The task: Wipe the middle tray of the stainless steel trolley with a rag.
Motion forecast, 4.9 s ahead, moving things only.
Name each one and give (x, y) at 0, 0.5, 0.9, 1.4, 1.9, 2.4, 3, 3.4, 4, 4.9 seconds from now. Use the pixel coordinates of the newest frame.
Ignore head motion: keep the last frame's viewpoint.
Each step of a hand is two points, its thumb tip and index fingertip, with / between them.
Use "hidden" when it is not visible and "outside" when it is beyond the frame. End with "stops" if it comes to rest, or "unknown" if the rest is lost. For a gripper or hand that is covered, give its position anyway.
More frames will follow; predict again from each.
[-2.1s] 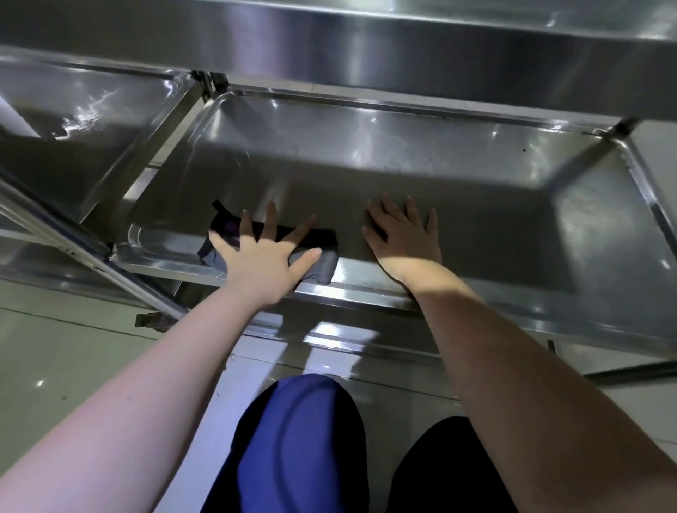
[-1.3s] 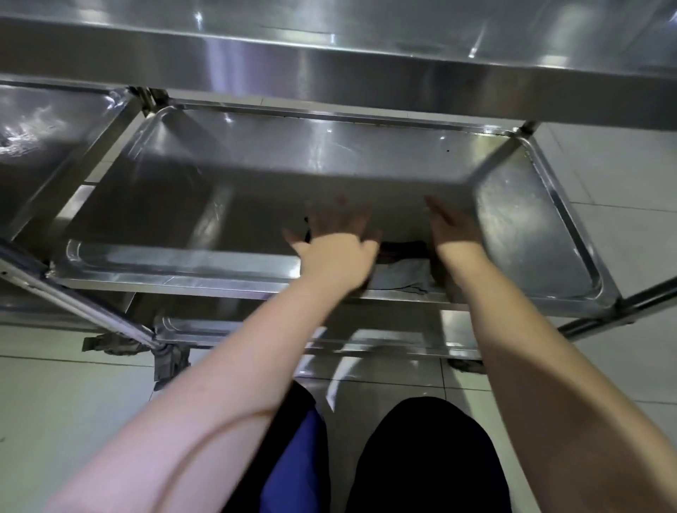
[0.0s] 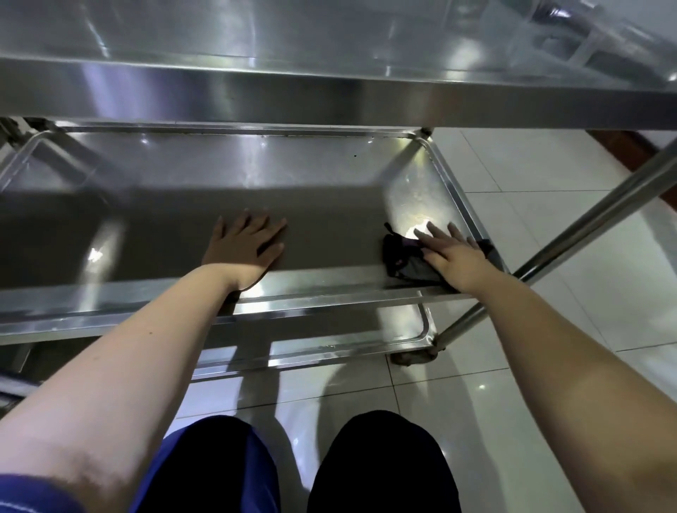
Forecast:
dark gray and purple folded rag: (439, 259) (426, 259) (402, 248) (380, 342) (356, 364) (366, 325) (359, 268) (364, 331) (355, 262) (374, 331)
left hand: (277, 243)/(282, 217) (272, 237)/(276, 221) (375, 254)/(375, 209) (369, 367)/(363, 340) (344, 370)/(344, 361) (322, 306)/(319, 290) (316, 309)/(314, 289) stops
right hand: (429, 247)/(422, 225) (452, 262)/(450, 244) (427, 243)/(433, 234) (410, 340)/(392, 336) (372, 363)/(369, 350) (351, 333)/(351, 309) (340, 274)/(345, 256) (349, 350)/(348, 326) (347, 269)/(351, 252) (366, 347)/(364, 321)

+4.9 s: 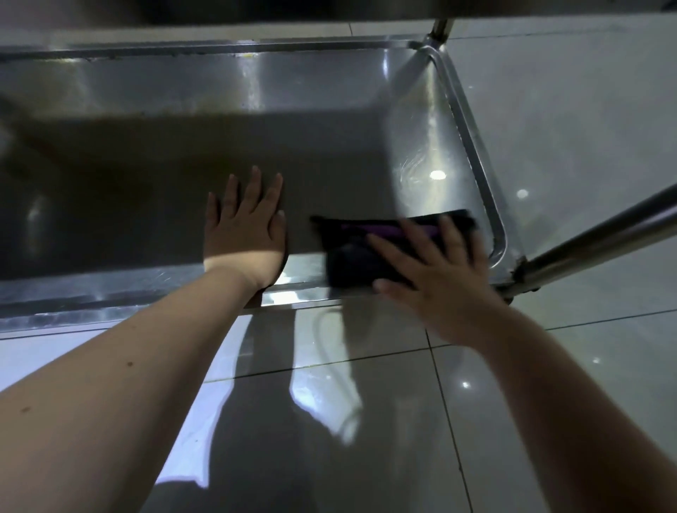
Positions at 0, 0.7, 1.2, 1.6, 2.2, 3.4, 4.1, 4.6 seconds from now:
dark gray and purple folded rag: (400, 252) (362, 122) (370, 247) (365, 249) (256, 162) (233, 190) (148, 261) (130, 203)
left hand: (273, 210)/(273, 171) (278, 211)/(272, 172) (278, 210)/(274, 172) (145, 218)/(145, 179) (150, 215)/(150, 178) (148, 213)/(147, 176) (78, 207)/(90, 173) (198, 223)/(194, 184)
right hand: (381, 285)/(378, 231) (318, 143)/(333, 107) (338, 296)/(341, 237) (335, 291)/(340, 232) (211, 182)/(226, 143) (186, 222)/(210, 175) (141, 261)/(148, 210) (230, 241)/(237, 203)

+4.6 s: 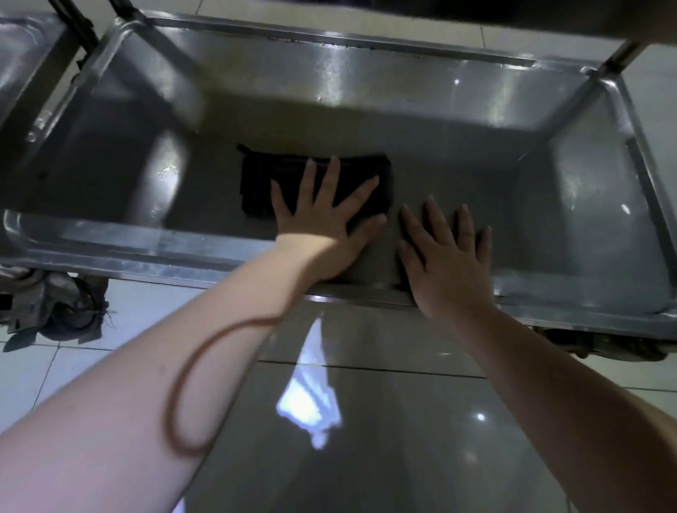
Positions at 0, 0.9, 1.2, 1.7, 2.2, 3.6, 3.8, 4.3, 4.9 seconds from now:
dark gray and purple folded rag: (315, 186) (313, 200) (299, 218) (285, 243) (301, 202) (261, 240) (240, 247) (215, 197) (206, 204)
left hand: (378, 218)/(372, 178) (354, 192)/(360, 161) (350, 206)/(332, 166) (346, 249)/(328, 196) (360, 199)/(339, 154) (303, 288)/(306, 235) (275, 290)/(285, 240) (255, 216)/(260, 180) (243, 250)/(251, 214)
right hand: (407, 240)/(409, 204) (402, 236)/(409, 197) (401, 239)/(406, 197) (401, 242)/(404, 202) (390, 219)/(398, 182) (390, 224)/(398, 187) (371, 206)/(382, 177) (308, 219)/(316, 178) (306, 219)/(316, 178)

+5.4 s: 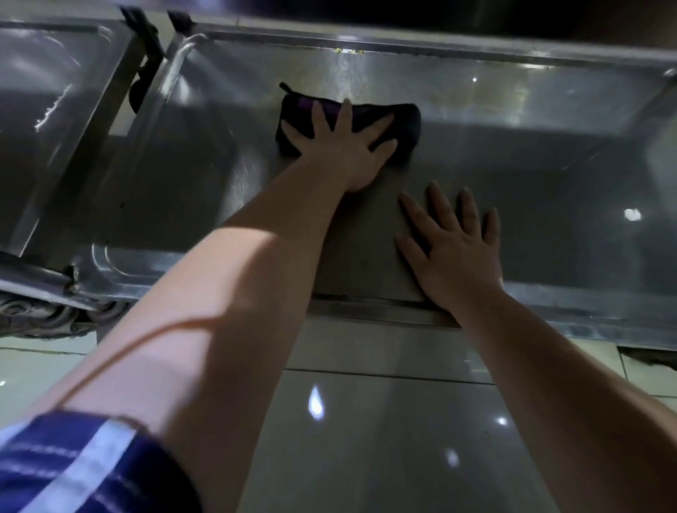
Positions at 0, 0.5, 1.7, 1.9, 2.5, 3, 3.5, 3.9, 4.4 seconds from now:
dark gray and purple folded rag: (348, 128) (312, 264) (227, 249) (227, 241) (255, 154) (228, 172) (227, 228) (160, 258) (205, 151)
left hand: (393, 143)/(385, 115) (354, 305)/(353, 259) (271, 275)/(272, 231) (269, 253)/(273, 213) (290, 181)/(293, 156) (270, 178)/(269, 148) (249, 264)/(256, 226) (197, 296)/(204, 248) (243, 157)/(244, 132)
right hand: (400, 234)/(408, 190) (402, 231)/(412, 186) (341, 224)/(341, 183) (330, 231)/(329, 190) (326, 230)/(329, 191) (326, 231)/(328, 188) (326, 226)/(328, 187) (319, 230)/(323, 194) (304, 234)/(307, 191)

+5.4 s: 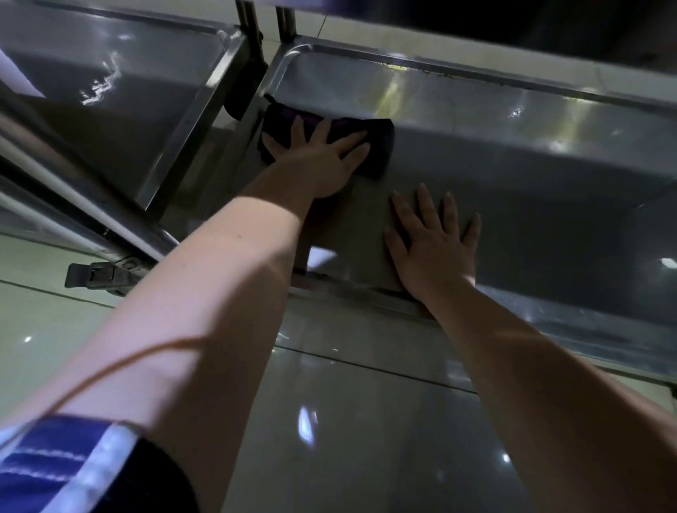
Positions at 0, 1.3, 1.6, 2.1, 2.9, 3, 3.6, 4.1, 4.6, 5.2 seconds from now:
dark gray and purple folded rag: (326, 140) (559, 279) (556, 281) outside outside outside outside (629, 331) (647, 345) outside
left hand: (363, 153)/(364, 134) (623, 346)/(596, 294) (522, 250)/(512, 224) (550, 287)/(560, 248) (547, 288)/(558, 250) (541, 286)/(557, 250) (540, 285)/(552, 253) (606, 296)/(604, 264) (652, 367)/(637, 294) outside
right hand: (390, 227)/(398, 191) (634, 258)/(623, 235) (561, 279)/(555, 237) outside outside outside/(656, 302) outside (665, 315)/(642, 284) (664, 358)/(667, 332) outside

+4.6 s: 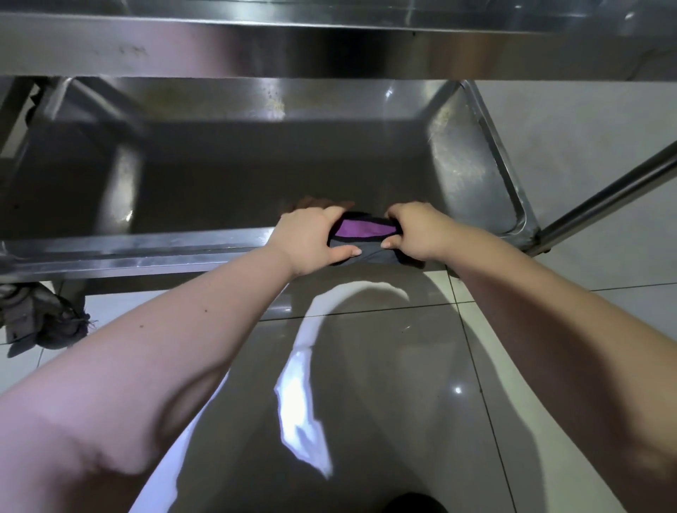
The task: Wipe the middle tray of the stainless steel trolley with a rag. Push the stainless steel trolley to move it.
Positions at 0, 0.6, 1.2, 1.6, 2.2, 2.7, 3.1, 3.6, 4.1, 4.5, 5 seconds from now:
dark gray and purple folded rag: (365, 237) (381, 266) (588, 23) hidden hidden hidden hidden hidden hidden hidden hidden
left hand: (357, 249)/(349, 204) (350, 278)/(344, 264) unknown
right hand: (379, 243)/(385, 226) (409, 274)/(398, 244) outside/(670, 82) unknown

